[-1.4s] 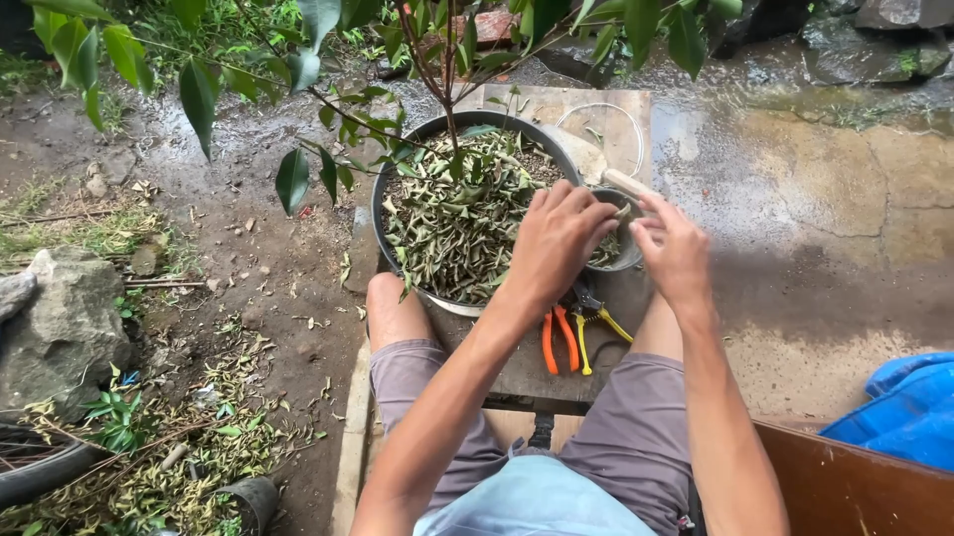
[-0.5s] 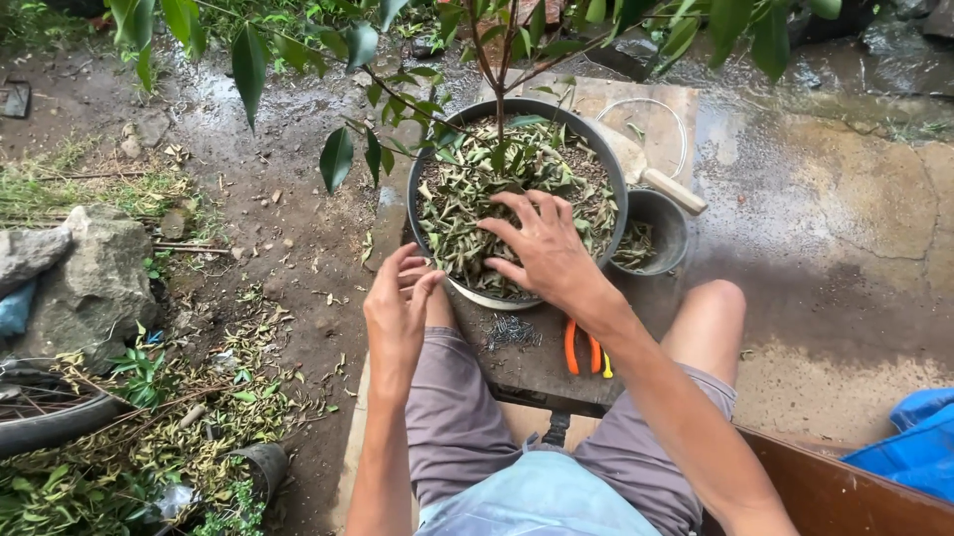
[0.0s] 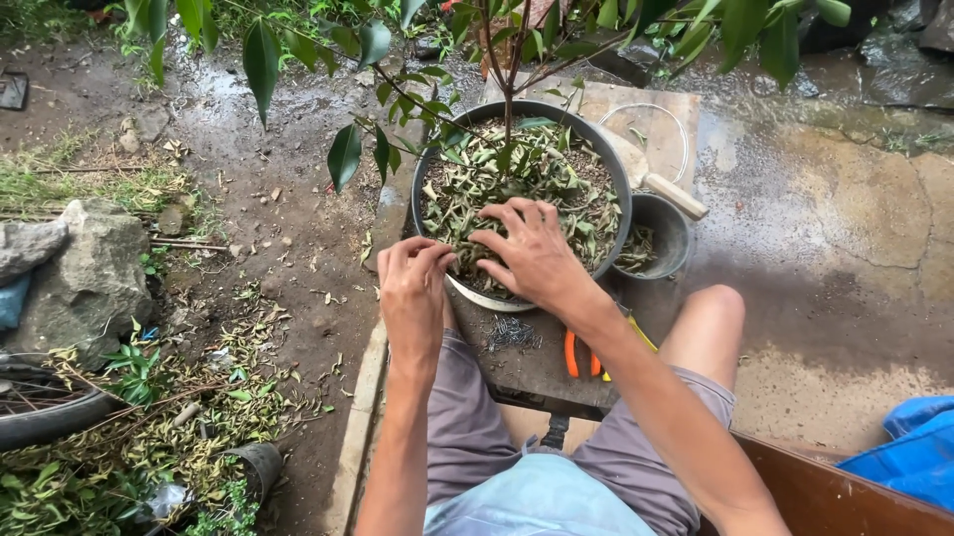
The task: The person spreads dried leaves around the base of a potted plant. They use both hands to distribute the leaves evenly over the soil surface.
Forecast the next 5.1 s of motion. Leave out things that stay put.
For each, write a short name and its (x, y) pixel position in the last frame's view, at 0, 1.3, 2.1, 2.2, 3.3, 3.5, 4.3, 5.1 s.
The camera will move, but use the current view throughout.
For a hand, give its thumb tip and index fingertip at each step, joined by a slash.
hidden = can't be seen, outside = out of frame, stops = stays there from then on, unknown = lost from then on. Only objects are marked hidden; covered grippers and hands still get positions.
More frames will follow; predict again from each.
pile of dried leaves: (504, 208) (490, 205) (505, 203) (504, 209) (512, 213) (517, 211) (532, 223) (524, 218)
left hand: (450, 258)/(448, 254) (452, 250)/(498, 232) (494, 203)/(503, 188) (485, 201)/(496, 184) (496, 183)/(492, 184) (490, 178)/(485, 180) (507, 223)/(514, 192) (525, 222)/(523, 192)
right hand: (480, 263)/(476, 238) (513, 196)/(505, 182) (515, 234)/(521, 203) (517, 265)/(523, 205) (533, 240)/(531, 204) (535, 236)/(535, 206) (575, 195)/(568, 170) (572, 194)/(566, 186)

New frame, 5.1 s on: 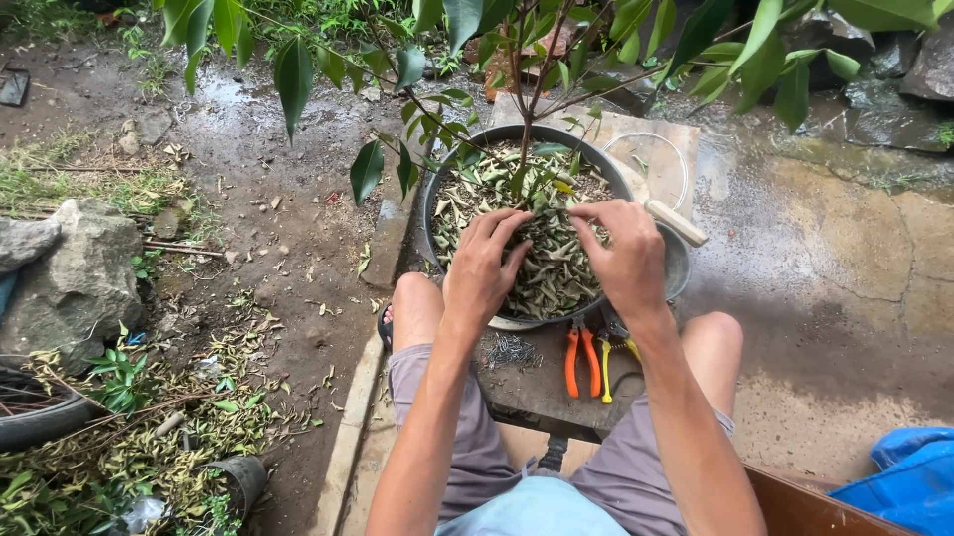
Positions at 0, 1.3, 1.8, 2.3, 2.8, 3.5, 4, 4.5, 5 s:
pile of dried leaves: (543, 244) (538, 243) (534, 240) (525, 235) (537, 231) (527, 229) (527, 240) (527, 240) (536, 237)
left hand: (530, 245)/(529, 215) (522, 243)/(511, 216) (537, 258)/(513, 206) (514, 233)/(501, 198) (519, 263)/(516, 203) (536, 265)/(512, 202) (504, 242)/(507, 215) (499, 234)/(503, 219) (513, 239)/(513, 233)
right hand: (578, 220)/(571, 211) (565, 288)/(568, 222) (550, 239)/(541, 193) (530, 283)/(532, 225) (564, 245)/(558, 192) (532, 239)/(532, 212) (551, 227)/(550, 211) (555, 229)/(554, 220) (568, 229)/(571, 221)

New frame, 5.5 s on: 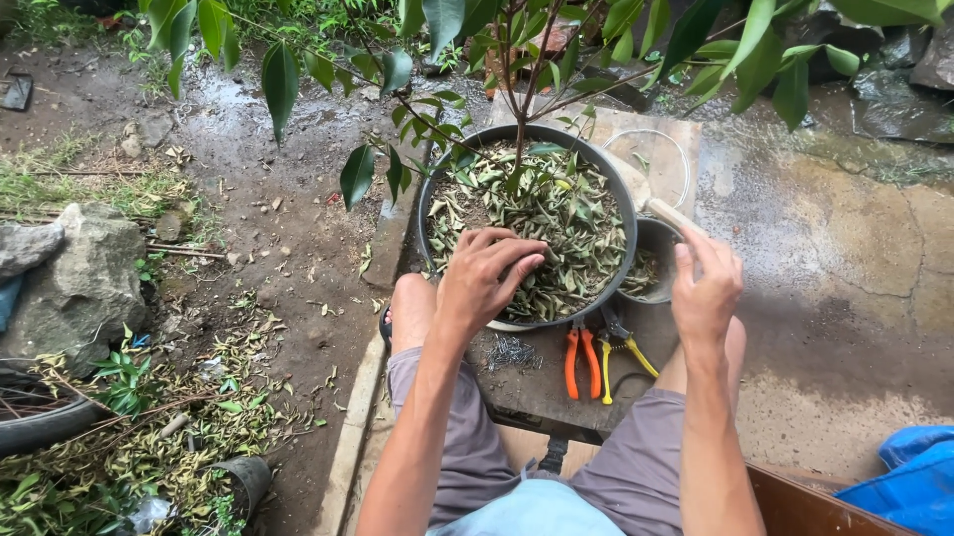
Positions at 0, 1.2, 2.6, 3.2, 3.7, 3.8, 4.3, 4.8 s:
pile of dried leaves: (537, 226) (532, 237) (506, 237) (529, 233) stops
left hand: (536, 259)/(542, 249) (537, 268)/(527, 212) (475, 255)/(483, 214) (520, 227)/(523, 203) (517, 222)/(521, 216) stops
right hand: (679, 249)/(682, 233) (547, 288)/(549, 237) (525, 269)/(513, 219) (592, 255)/(591, 229) (490, 405)/(479, 394) (488, 379)/(474, 365) (487, 363)/(486, 348) (493, 360)/(494, 357)

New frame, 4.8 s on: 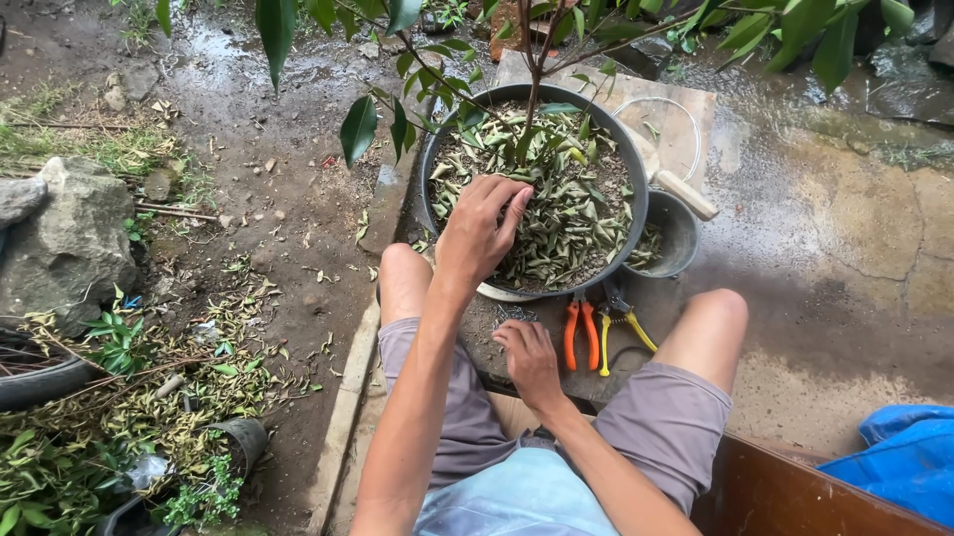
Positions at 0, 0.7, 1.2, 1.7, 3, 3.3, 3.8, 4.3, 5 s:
pile of dried leaves: (546, 208) (546, 208) (546, 208) (533, 218) (564, 212) (538, 210) (544, 214) (547, 212) (532, 222)
left hand: (528, 195)/(531, 193) (528, 196)/(531, 196) (516, 197)/(532, 177) (499, 242)/(496, 198) (560, 250)/(566, 178) (516, 211)/(519, 164) (526, 200)/(530, 187) (529, 207)/(535, 193) (523, 208)/(528, 177)
right hand: (496, 338)/(498, 336) (692, 263)/(687, 247) (542, 257)/(559, 207) (574, 215)/(580, 167) (592, 222)/(582, 199) (551, 228)/(547, 186) (566, 214)/(566, 188) (667, 216)/(681, 192) (526, 276)/(543, 204)

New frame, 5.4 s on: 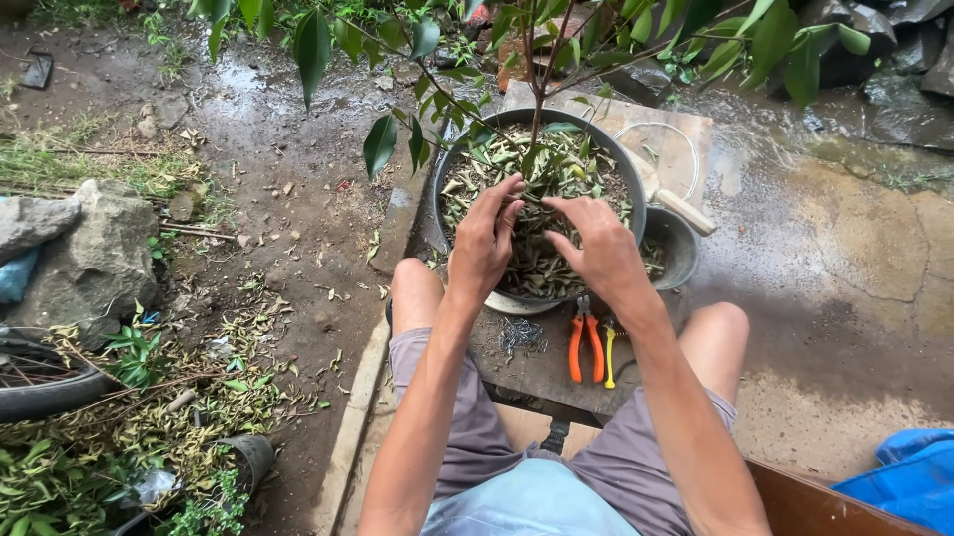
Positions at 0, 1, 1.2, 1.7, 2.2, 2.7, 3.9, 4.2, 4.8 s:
pile of dried leaves: (534, 226) (534, 220) (543, 223) (531, 220) (535, 219) (537, 219) (541, 219) (540, 219) (552, 217)
left hand: (519, 203)/(521, 177) (520, 200)/(521, 191) (537, 214)/(528, 200) (523, 208)/(521, 193) (522, 208)/(527, 186) (565, 258)/(522, 194) (529, 222)/(529, 177) (548, 246)/(534, 190) (539, 223)/(544, 187)
right hand: (550, 235)/(546, 200) (552, 227)/(554, 214) (558, 214)/(561, 211) (536, 237)/(538, 223) (547, 233)/(547, 215) (554, 227)/(563, 209) (545, 243)/(550, 201) (553, 246)/(555, 214) (567, 240)/(569, 212)

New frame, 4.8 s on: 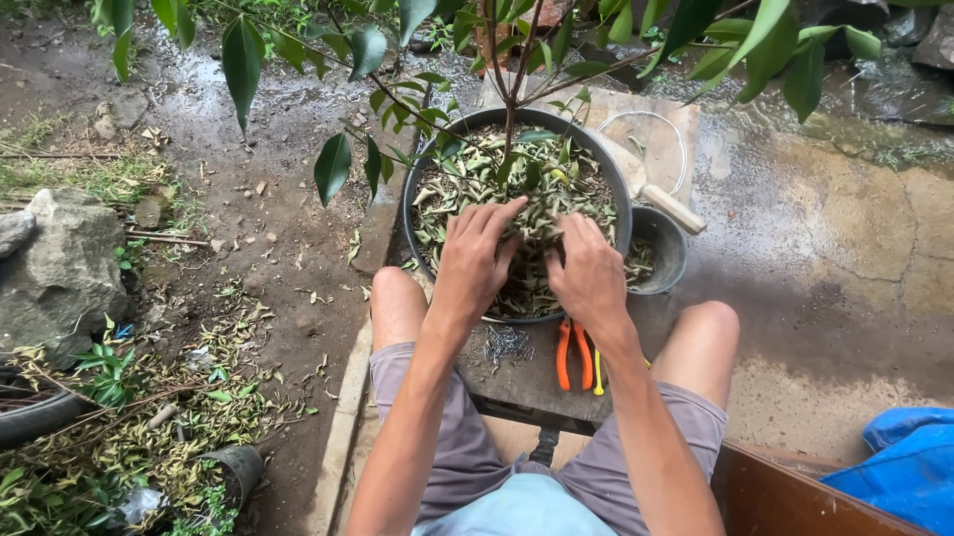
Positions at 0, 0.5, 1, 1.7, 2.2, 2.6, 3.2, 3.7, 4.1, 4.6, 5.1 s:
pile of dried leaves: (534, 229) (532, 232) (527, 236) (534, 239) (510, 238) (530, 236) (511, 238) (512, 238) (534, 238) (519, 236) (518, 240)
left hand: (519, 239)/(523, 201) (518, 232)/(518, 214) (517, 230)/(515, 218) (515, 233)/(516, 228) (495, 228)/(505, 211) (517, 240)/(509, 206) (503, 228)/(497, 207) (506, 224)/(491, 202) (517, 235)/(511, 212) (506, 229)/(497, 196) (498, 226)/(499, 206)
right hand: (551, 252)/(552, 222) (538, 239)/(551, 228) (546, 231)/(549, 225) (663, 245)/(671, 233) (511, 285)/(511, 221) (539, 248)/(539, 192) (508, 276)/(512, 236) (521, 267)/(523, 228) (548, 265)/(560, 198) (516, 244)/(514, 207) (545, 226)/(530, 204)

